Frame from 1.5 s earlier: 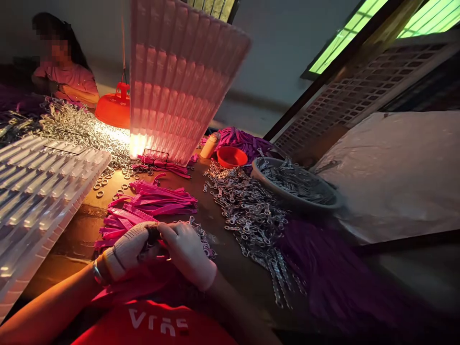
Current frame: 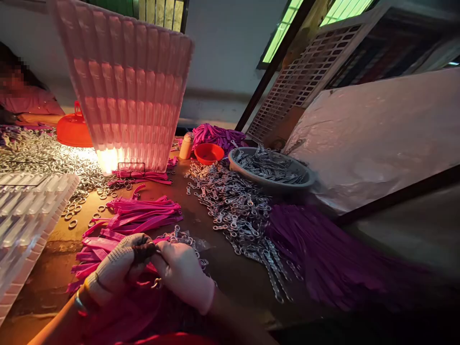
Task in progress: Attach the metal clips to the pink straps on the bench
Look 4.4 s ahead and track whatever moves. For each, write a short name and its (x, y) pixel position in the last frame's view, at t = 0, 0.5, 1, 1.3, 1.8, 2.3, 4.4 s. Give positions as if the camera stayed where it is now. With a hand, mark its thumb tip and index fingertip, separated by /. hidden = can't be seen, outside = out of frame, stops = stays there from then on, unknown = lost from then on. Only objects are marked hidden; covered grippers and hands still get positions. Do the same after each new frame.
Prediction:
pink strap: hidden (157, 208) (159, 227) (161, 243) (144, 268) (149, 269) hidden
metal clip with ring: (156, 273) (160, 281) (161, 281) (158, 284) (151, 291) (153, 291) hidden
left hand: (153, 247)/(148, 258) (170, 212)/(167, 214) unknown
right hand: (155, 254)/(158, 258) (169, 261)/(167, 259) (171, 260)/(167, 254) (182, 256)/(176, 241) (162, 262)/(150, 253) (158, 268)/(148, 254) (8, 224)/(15, 207)

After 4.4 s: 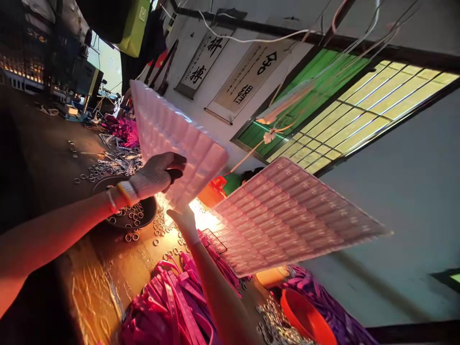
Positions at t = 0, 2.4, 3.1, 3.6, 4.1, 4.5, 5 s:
clear ribbed plastic tray: (176, 144) (203, 155) (241, 177) stops
metal ring: hidden hidden (193, 213) (200, 248) (217, 327) outside outside
left hand: (180, 171)/(186, 163) (123, 207)/(122, 198) (120, 219)/(116, 203) unknown
right hand: (169, 209)/(172, 201) (194, 185)/(191, 186) (192, 211)/(195, 208) (267, 314)/(261, 305) outside outside outside

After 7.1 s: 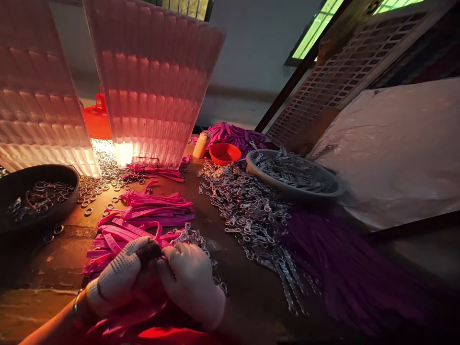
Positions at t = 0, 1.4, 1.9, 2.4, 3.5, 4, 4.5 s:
metal ring: (161, 252) (166, 231) (169, 238) (174, 241) (159, 245) (160, 255) hidden
metal clip: (162, 258) hidden hidden (170, 287) (164, 284) (163, 280) (174, 283)
pink strap: hidden hidden hidden (179, 218) (149, 256) (153, 262) (145, 274)
right hand: (162, 257)/(165, 261) (168, 236)/(174, 239) (169, 250)/(168, 249) (177, 244)/(172, 239) (160, 253)/(158, 239) (160, 267)/(166, 257) (232, 232)/(227, 231)

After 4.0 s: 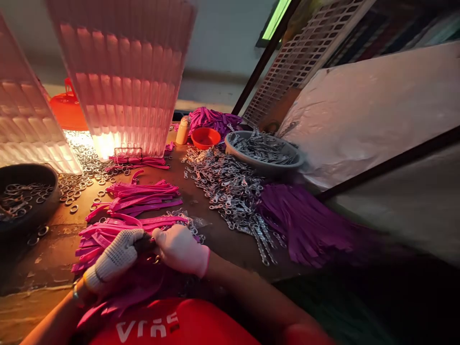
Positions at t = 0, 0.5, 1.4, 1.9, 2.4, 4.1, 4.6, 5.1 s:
metal clip: (156, 259) (166, 258) hidden hidden hidden hidden hidden hidden
pink strap: (145, 245) (139, 256) hidden hidden hidden hidden hidden hidden
metal clip: hidden (215, 201) (147, 245) (148, 257) (154, 255) (156, 250) (153, 253) (171, 252)
pink strap: hidden hidden hidden hidden hidden (138, 222) (138, 228) (132, 240)
right hand: (153, 249)/(157, 240) (215, 209)/(211, 209) (151, 246)/(144, 234) (152, 251)/(143, 240) (157, 244)/(158, 247) (161, 236)/(155, 233) (156, 254)/(160, 249) (177, 250)/(184, 246)

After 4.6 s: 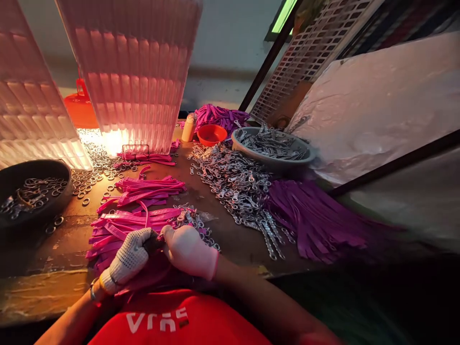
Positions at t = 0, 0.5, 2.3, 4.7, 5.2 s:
metal clip: (161, 241) (178, 241) hidden hidden hidden
pink strap: (146, 218) (138, 232) (130, 239) stops
left hand: (158, 239)/(157, 249) (102, 234)/(123, 221) (146, 266)/(151, 256) unknown
right hand: (164, 242)/(167, 238) (184, 238)/(191, 235) (155, 253)/(145, 248) unknown

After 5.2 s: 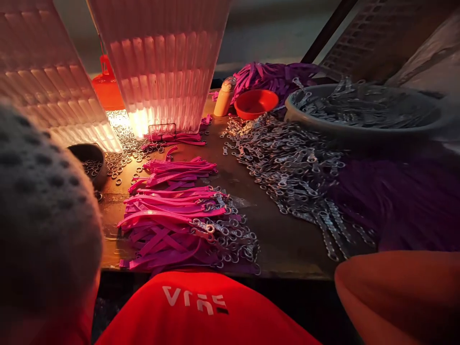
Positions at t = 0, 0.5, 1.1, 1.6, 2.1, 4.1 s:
metal ring: hidden hidden (241, 186) (239, 188) (242, 189) (191, 226)
pink strap: hidden hidden hidden (198, 134) (166, 169) (180, 231)

